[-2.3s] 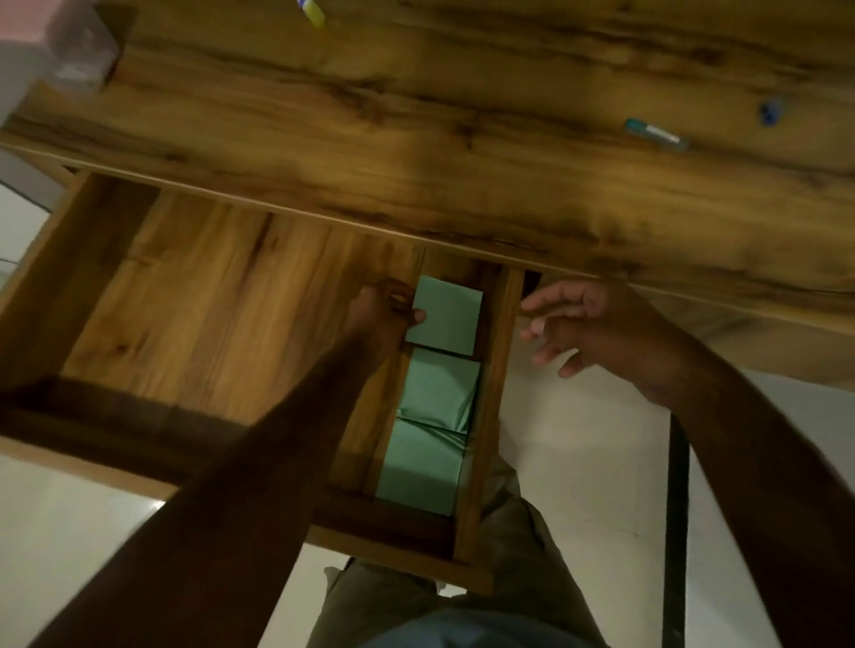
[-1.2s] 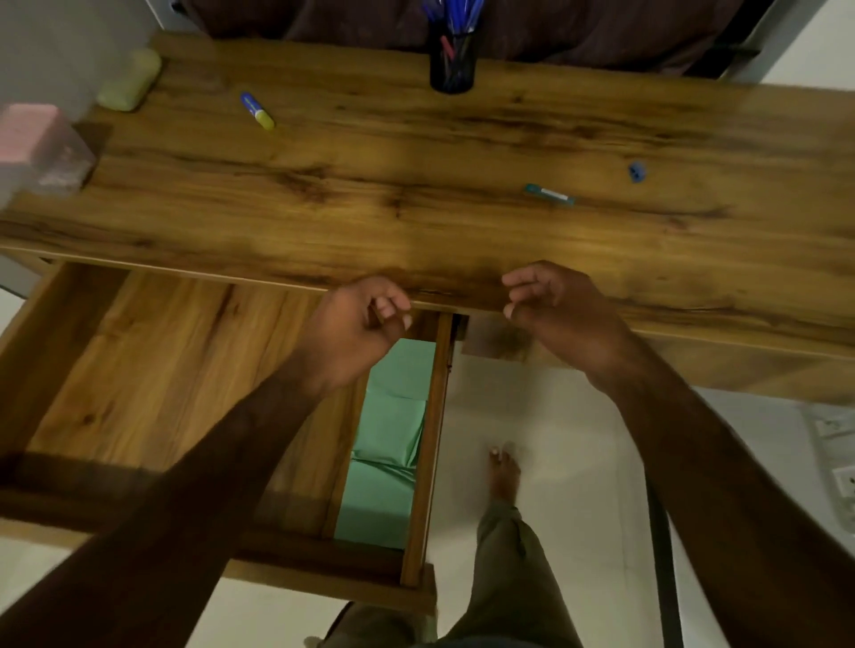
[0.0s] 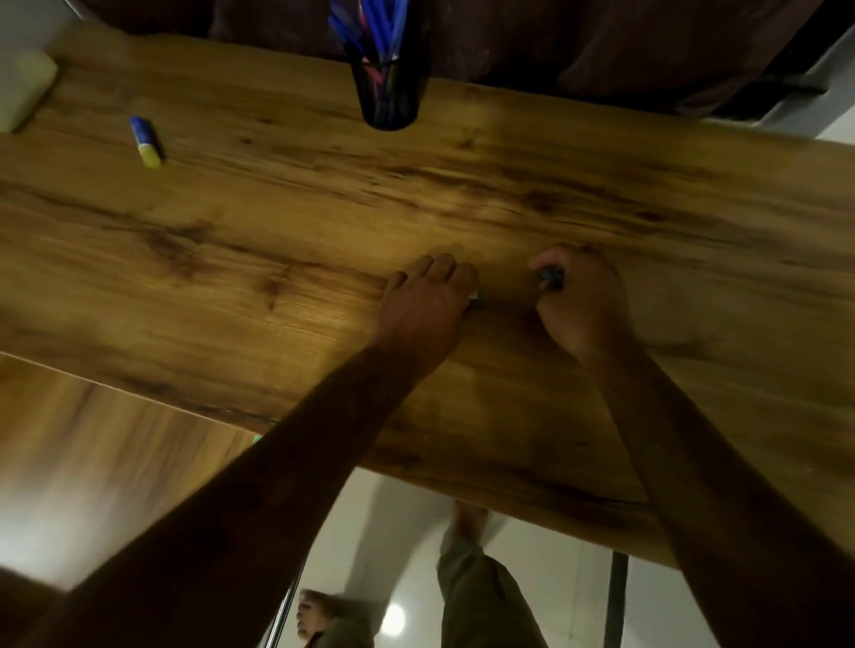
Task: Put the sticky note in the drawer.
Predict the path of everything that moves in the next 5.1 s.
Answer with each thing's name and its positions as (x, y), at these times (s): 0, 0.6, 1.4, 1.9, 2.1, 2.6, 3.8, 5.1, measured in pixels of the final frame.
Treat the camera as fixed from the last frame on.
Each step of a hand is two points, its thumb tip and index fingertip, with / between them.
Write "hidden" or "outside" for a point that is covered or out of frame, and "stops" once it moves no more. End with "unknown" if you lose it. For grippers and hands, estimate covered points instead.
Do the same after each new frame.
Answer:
slim teal and white tube: (472, 298) (201, 281) (55, 306) outside outside outside hidden outside
blue and yellow glue stick: (146, 142) (146, 142) (135, 136) (31, 243) outside outside outside (2, 458)
left hand: (458, 298)/(469, 275) (221, 287)/(215, 278) (79, 219)/(105, 219) outside/(14, 316) outside outside outside outside
right hand: (548, 293)/(528, 260) (299, 277)/(274, 283) (118, 155)/(137, 108) (22, 253)/(54, 246) outside outside outside (25, 424)/(3, 413)

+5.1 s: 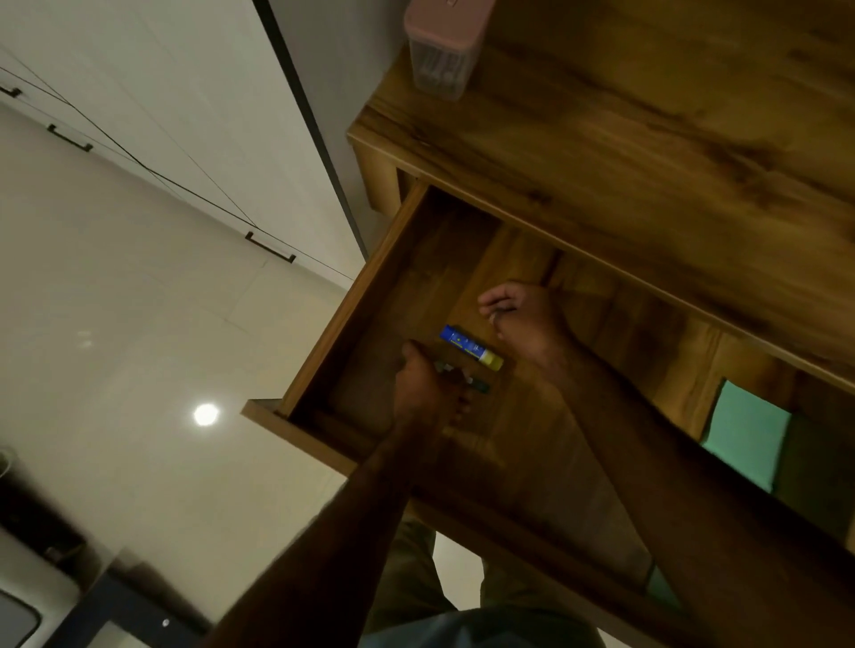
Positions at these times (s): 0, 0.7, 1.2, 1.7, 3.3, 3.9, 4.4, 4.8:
clear container with pink lid: (446, 37) (446, 37) (453, 15) (461, 49) (379, 371) (373, 393) stops
left hand: (453, 364)/(434, 364) (465, 333)/(454, 304) (426, 10)/outside (411, 58)/(411, 59) (356, 411)/(350, 384) (453, 287)/(448, 297) outside outside
right hand: (494, 320)/(478, 304) (477, 285)/(462, 261) (487, 33)/outside (478, 63)/(473, 44) (382, 423)/(373, 430) (498, 290)/(499, 285) outside outside

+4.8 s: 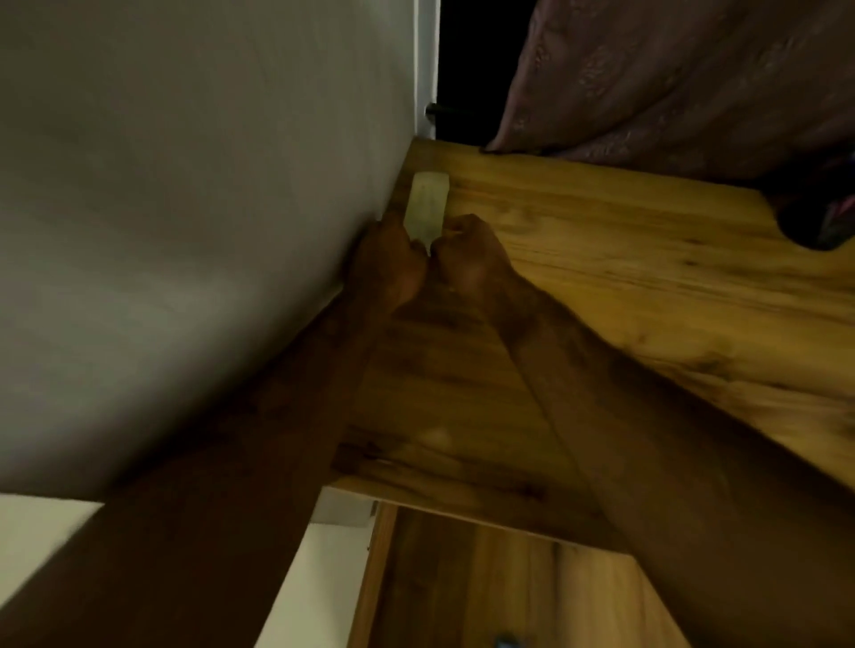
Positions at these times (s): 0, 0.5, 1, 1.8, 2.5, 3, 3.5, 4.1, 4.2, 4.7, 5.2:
small blue sharpener: (508, 641) (508, 641) (508, 641) hidden hidden hidden hidden (503, 637) (504, 629) (502, 595) (499, 563)
pale green oblong case: (426, 210) (426, 227) (465, 329) (447, 602) (424, 574) stops
left hand: (414, 240)/(402, 223) (415, 251)/(402, 231) (453, 412)/(443, 357) outside outside/(415, 617) outside/(412, 622) outside/(512, 646) outside/(505, 627) outside/(503, 620) outside/(500, 635) outside/(500, 633)
right hand: (434, 247)/(445, 225) (430, 254)/(432, 247) (471, 406)/(478, 362) outside (449, 634)/(428, 634) outside outside/(492, 631) outside/(501, 618) outside/(506, 620) (511, 603)/(500, 566) outside

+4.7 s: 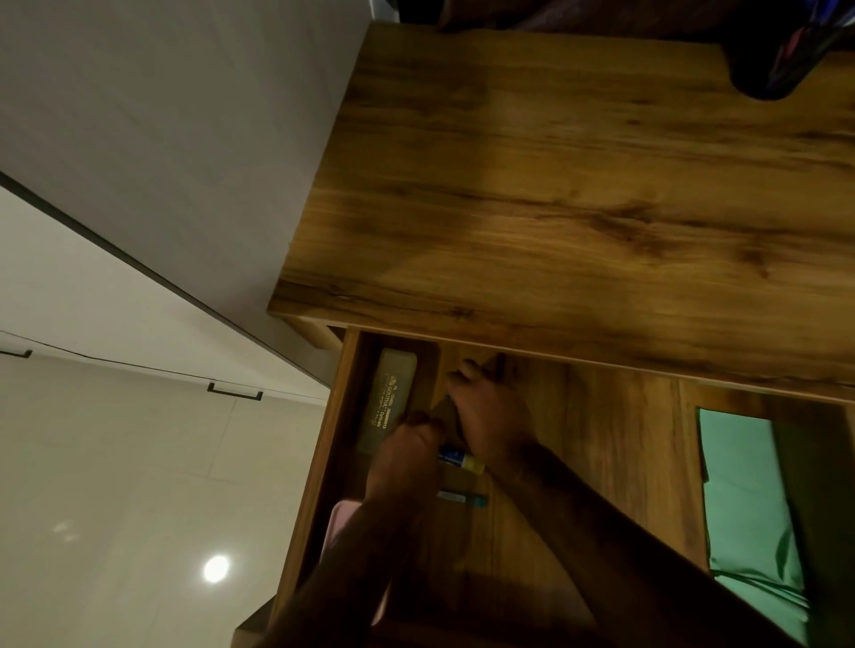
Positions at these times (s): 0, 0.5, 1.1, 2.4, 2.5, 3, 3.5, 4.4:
slim teal and white tube: (461, 497) (461, 497) (461, 497) (430, 453) (428, 446) (433, 440) (462, 457) hidden
small blue sharpener: (455, 412) (454, 390) (454, 390) (454, 390) (454, 390) (454, 390) (454, 390) hidden
blue and yellow glue stick: (456, 457) (454, 456) (448, 417) (437, 414) stops
left hand: (441, 443)/(448, 429) (440, 448)/(447, 428) (438, 445)/(445, 415) (418, 448)/(422, 435) (427, 448)/(425, 432) (423, 444)/(428, 429) (461, 467)/(457, 401) (531, 604)/(539, 494)
right hand: (457, 410)/(451, 387) (463, 483)/(458, 446) (465, 435)/(454, 395) (445, 477)/(442, 464) (442, 469)/(444, 455) (447, 461)/(449, 447) (482, 475)/(488, 414) (532, 603)/(599, 509)

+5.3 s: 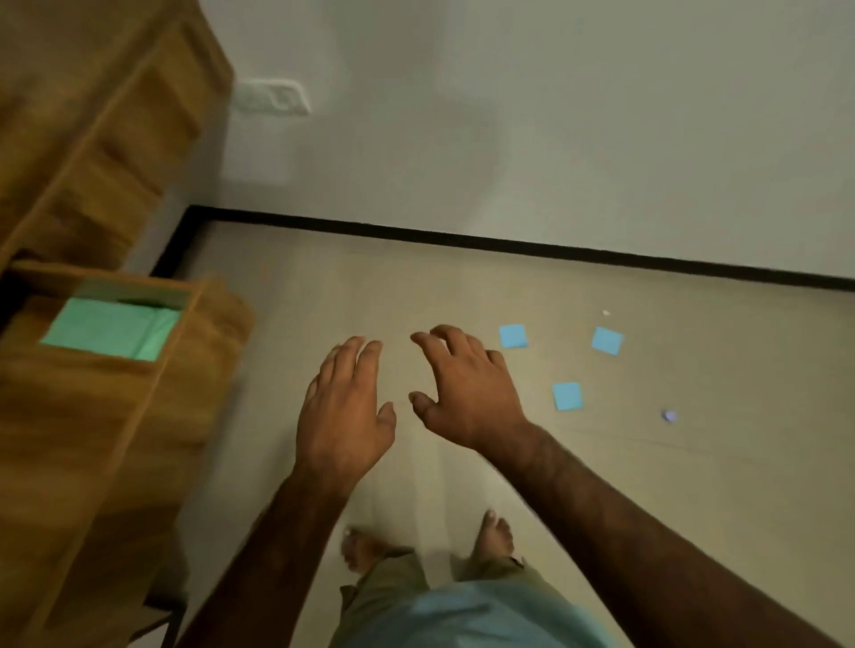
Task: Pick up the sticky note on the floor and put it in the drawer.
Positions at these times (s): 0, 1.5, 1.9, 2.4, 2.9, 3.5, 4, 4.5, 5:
blue sticky note pad: (513, 335) (513, 335) (513, 335) (513, 335) (516, 337) (516, 346) (534, 350) (555, 327) (528, 259)
blue sticky note pad: (568, 395) (568, 395) (568, 395) (568, 395) (561, 390) (561, 391) (564, 381) (582, 337) (567, 266)
left hand: (390, 397)/(372, 336) (560, 307)/(573, 292) (536, 335)/(549, 325) (515, 343)/(526, 326) (510, 346)/(523, 327) (518, 341)/(521, 332) (535, 346)/(539, 340) (557, 324)/(562, 317) (537, 251)/(532, 242)
right hand: (412, 393)/(419, 330) (589, 334)/(600, 321) (568, 370)/(577, 359) (553, 387)/(569, 377) (556, 394)/(573, 383) (559, 393)/(577, 386) (566, 378)/(572, 376) (585, 333)/(591, 336) (568, 258)/(574, 259)

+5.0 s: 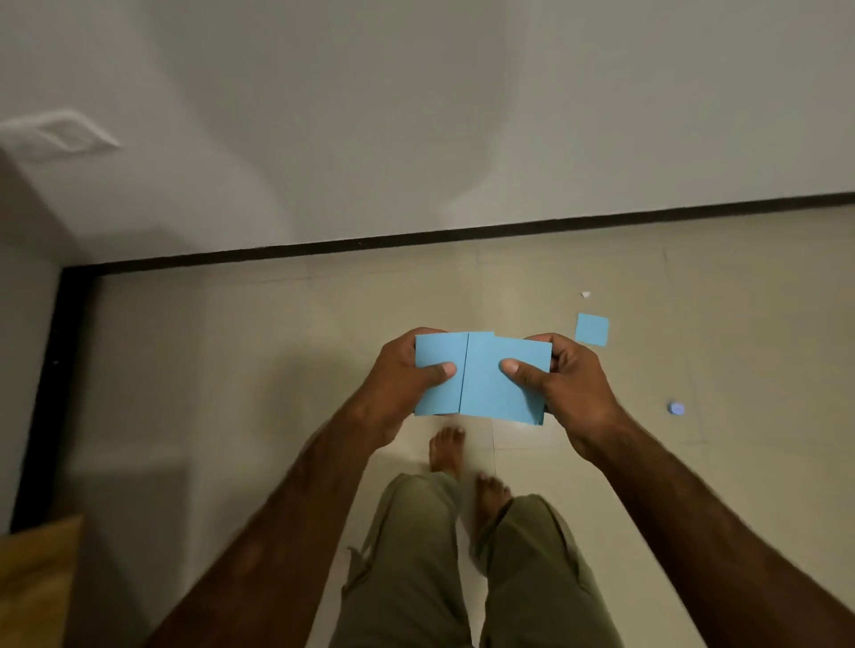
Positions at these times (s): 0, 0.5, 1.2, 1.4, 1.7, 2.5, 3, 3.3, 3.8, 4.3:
blue sticky note pad: (446, 373) (121, 590) outside outside outside outside outside outside outside outside
blue sticky note pad: (505, 379) (225, 520) outside outside outside outside outside stops
left hand: (454, 370)/(448, 344) (147, 558)/(116, 530) outside outside outside outside outside outside outside outside
right hand: (505, 364)/(516, 355) (185, 518)/(211, 482) outside outside outside outside outside outside outside outside

